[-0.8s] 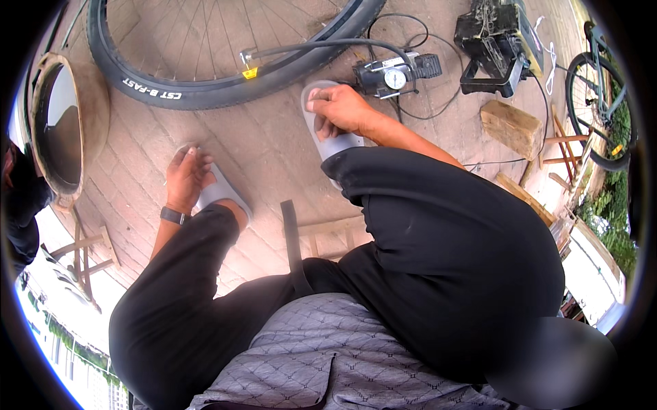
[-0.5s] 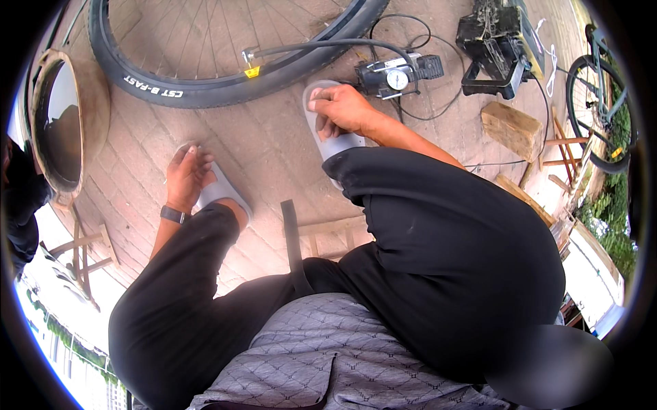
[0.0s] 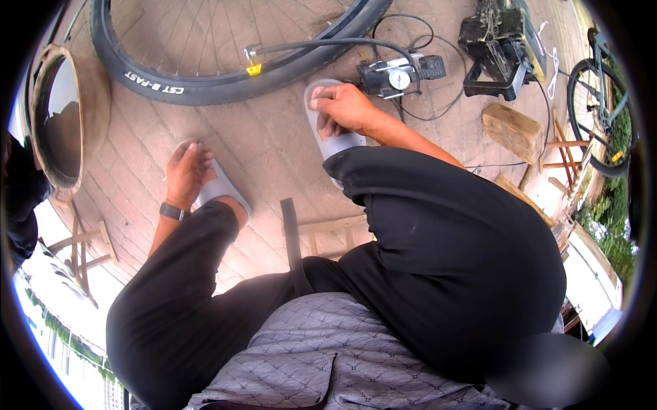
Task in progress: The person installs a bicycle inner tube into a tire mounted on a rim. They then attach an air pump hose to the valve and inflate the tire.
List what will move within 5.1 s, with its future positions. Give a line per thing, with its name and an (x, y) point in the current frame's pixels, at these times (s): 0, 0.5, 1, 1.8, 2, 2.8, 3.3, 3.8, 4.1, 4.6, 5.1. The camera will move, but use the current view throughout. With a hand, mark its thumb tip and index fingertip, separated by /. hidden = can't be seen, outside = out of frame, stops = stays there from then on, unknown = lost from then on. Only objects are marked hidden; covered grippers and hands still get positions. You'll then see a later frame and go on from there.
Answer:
left hand: (193, 145)/(199, 140) (192, 145)/(198, 140) (194, 144)/(199, 140) (193, 144)/(199, 140) (193, 144)/(199, 140) (198, 142)/(204, 138) (219, 117)/(215, 77) stops
right hand: (313, 103)/(312, 108) (312, 102)/(313, 110) (313, 103)/(311, 101) (313, 102)/(314, 110) (313, 102)/(313, 109) (291, 86)/(292, 85) (255, 51)/(256, 44) (258, 48)/(263, 43) stops

